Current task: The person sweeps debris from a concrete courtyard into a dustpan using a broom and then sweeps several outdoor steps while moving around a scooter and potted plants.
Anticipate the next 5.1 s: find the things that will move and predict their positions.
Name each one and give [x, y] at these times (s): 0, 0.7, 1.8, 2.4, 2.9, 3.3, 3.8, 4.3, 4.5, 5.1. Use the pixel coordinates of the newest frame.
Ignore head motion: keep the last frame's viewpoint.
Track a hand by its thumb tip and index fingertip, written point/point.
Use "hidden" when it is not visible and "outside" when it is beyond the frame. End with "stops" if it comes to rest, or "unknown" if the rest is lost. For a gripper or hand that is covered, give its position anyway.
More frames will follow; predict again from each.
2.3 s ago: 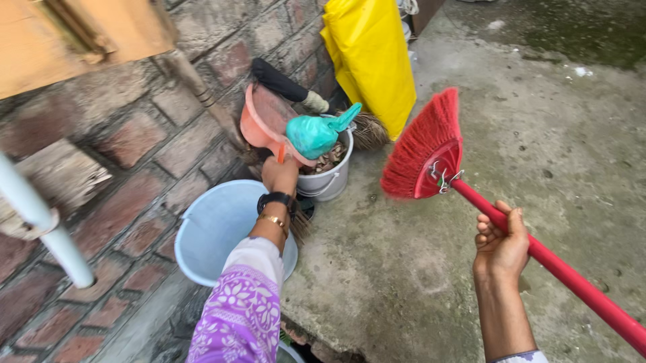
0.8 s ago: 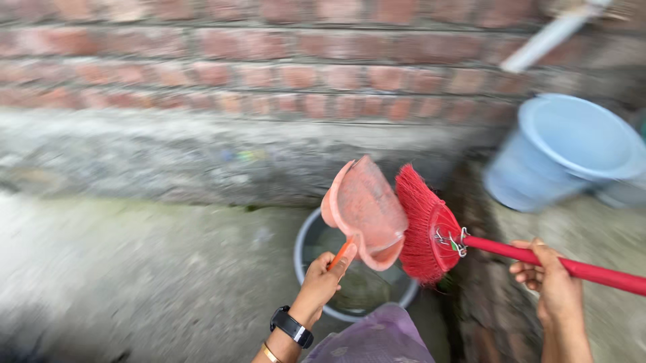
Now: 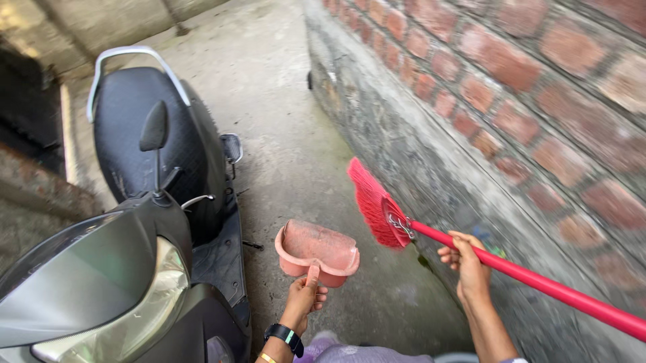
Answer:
red long-handled broom: [485, 258] [335, 158] [268, 32] [225, 13] [201, 13] [199, 31] [198, 61] [207, 71] [205, 66] [214, 69]
pink plastic dustpan: [317, 252] [241, 185] [212, 69] [183, 61] [177, 66] [183, 82] [192, 99] stops
left hand: [314, 268]/[321, 284] [242, 202]/[248, 206] [214, 74]/[220, 79] [187, 64]/[192, 66] [182, 68]/[188, 71] [186, 84]/[193, 89] [193, 106]/[197, 107] [190, 105]/[190, 110] stops
right hand: [459, 241]/[451, 236] [314, 148]/[312, 148] [253, 32]/[253, 36] [212, 13]/[212, 19] [189, 14]/[190, 17] [187, 33]/[189, 37] [184, 61]/[183, 60] [195, 72]/[197, 75] [196, 69]/[196, 73] [203, 71]/[204, 75]

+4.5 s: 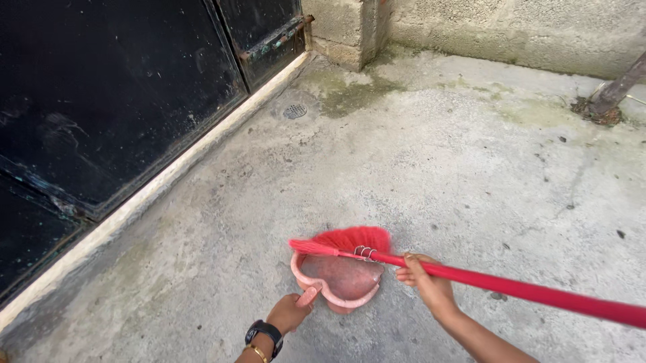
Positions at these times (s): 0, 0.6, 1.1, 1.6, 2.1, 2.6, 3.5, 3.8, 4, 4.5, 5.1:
red long-handled broom: [444, 272] [464, 304] [476, 256] [456, 284] [454, 281] [448, 270] [466, 264] [494, 232] [463, 195] [504, 163] [370, 215]
pink plastic dustpan: [336, 276] [335, 275] [334, 273] [327, 287] [322, 294] [317, 288] [306, 298] [310, 299] stops
left hand: [312, 305]/[305, 310] [307, 304]/[299, 303] [300, 299]/[293, 299] [300, 298]/[286, 308] [289, 316]/[279, 322] [282, 312]/[274, 315] [277, 307]/[258, 327] [271, 321]/[261, 326] [272, 323]/[264, 326] [266, 321]/[259, 318] [266, 323]/[259, 318]
right hand: [411, 256]/[403, 257] [425, 272]/[420, 275] [443, 238]/[432, 238] [411, 265]/[401, 272] [416, 254]/[408, 254] [406, 255]/[394, 253] [434, 254]/[427, 256] [460, 218]/[464, 241] [433, 207]/[443, 241] [477, 176]/[499, 198] [353, 237]/[365, 259]

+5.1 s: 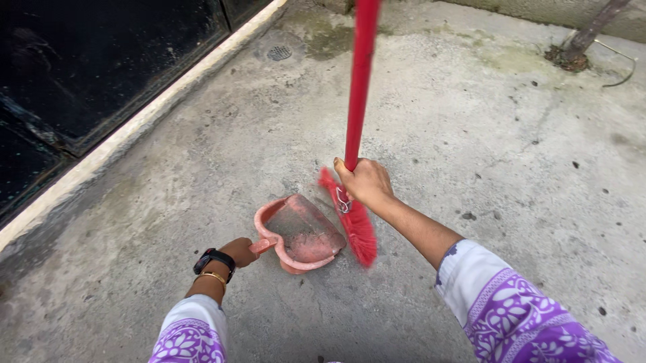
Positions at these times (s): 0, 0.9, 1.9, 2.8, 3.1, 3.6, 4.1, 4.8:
red long-handled broom: [353, 141] [293, 148] [249, 131] [224, 125] [180, 182] [295, 93] [449, 134] [454, 156]
pink plastic dustpan: [299, 233] [294, 238] [270, 245] [245, 256] [235, 262] [240, 248] [258, 170] [277, 141]
left hand: [257, 256]/[250, 253] [257, 253]/[251, 252] [220, 269]/[218, 266] [191, 288]/[189, 289] [181, 297]/[179, 295] [186, 287]/[186, 286] [228, 226]/[225, 221] [272, 199]/[266, 196]
right hand: [338, 161]/[349, 184] [291, 183]/[307, 194] [256, 163]/[272, 180] [232, 146]/[250, 164] [225, 215]/[236, 212] [273, 116]/[285, 135] [429, 127]/[424, 120] [469, 149]/[458, 150]

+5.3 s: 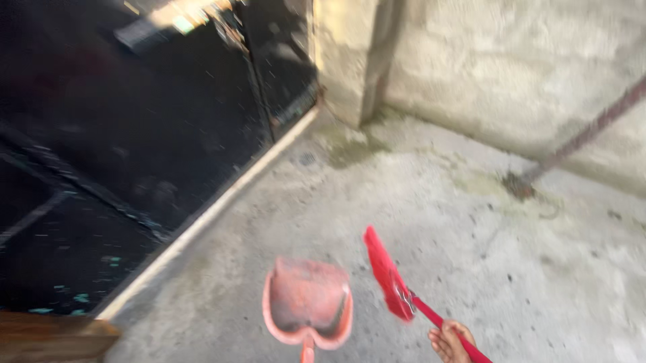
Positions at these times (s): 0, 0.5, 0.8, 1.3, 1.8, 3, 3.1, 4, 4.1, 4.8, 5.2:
red long-handled broom: [429, 315] [461, 271] [428, 301] outside outside hidden hidden hidden hidden hidden hidden
pink plastic dustpan: [308, 302] [273, 342] outside outside hidden hidden hidden hidden hidden hidden hidden
left hand: [308, 331]/[302, 325] outside outside outside unknown
right hand: [445, 320]/[446, 313] [407, 285]/[406, 294] [383, 322]/[385, 327] outside unknown

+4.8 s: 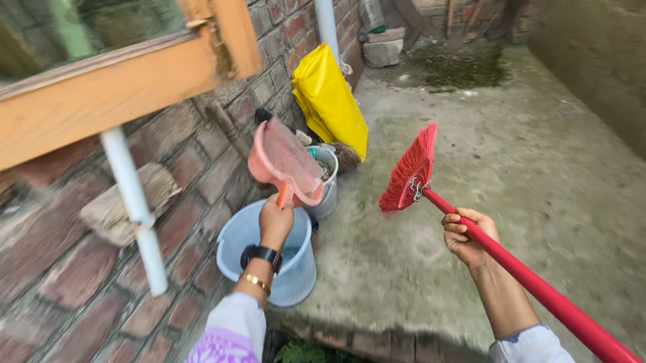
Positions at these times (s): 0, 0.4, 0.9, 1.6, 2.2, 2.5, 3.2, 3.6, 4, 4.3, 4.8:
red long-handled broom: [479, 237] [437, 167] [418, 111] [409, 97] [397, 102] [395, 101] [252, 140] outside outside outside outside
pink plastic dustpan: [286, 161] [280, 122] [287, 90] [286, 104] [278, 108] [277, 102] [277, 102] hidden hidden hidden hidden
left hand: [290, 198]/[285, 191] [285, 146]/[279, 138] [276, 105]/[277, 91] [285, 122]/[280, 109] [276, 124]/[273, 110] [297, 116]/[285, 96] [281, 137]/[245, 132] outside outside outside outside
right hand: [460, 211]/[455, 214] [411, 149]/[407, 152] [402, 96]/[399, 99] [400, 84]/[395, 87] [380, 88]/[374, 91] [377, 90]/[375, 93] [287, 155]/[285, 159] [226, 334]/[231, 343] outside outside outside

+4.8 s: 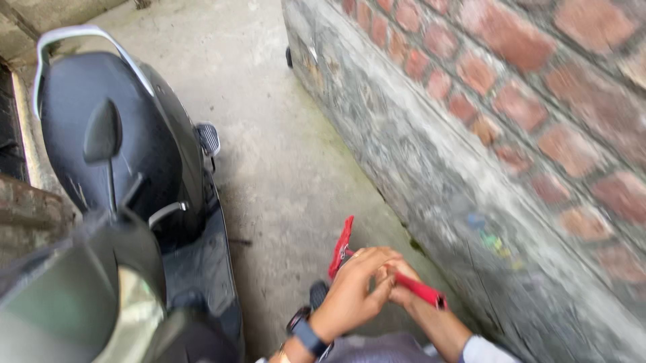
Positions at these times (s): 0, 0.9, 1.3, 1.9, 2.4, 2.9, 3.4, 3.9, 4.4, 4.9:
red long-handled broom: [389, 272] [296, 166] [278, 118] [264, 74] [258, 46] [279, 8] outside outside outside outside
left hand: [388, 282]/[396, 264] [203, 94]/[210, 100] [189, 25]/[197, 32] [226, 28]/[230, 24] outside outside outside outside outside outside
right hand: [382, 256]/[377, 261] [300, 164]/[299, 169] [281, 116]/[283, 119] [265, 72]/[265, 75] [257, 51]/[258, 52] [279, 10]/[278, 11] outside outside outside outside

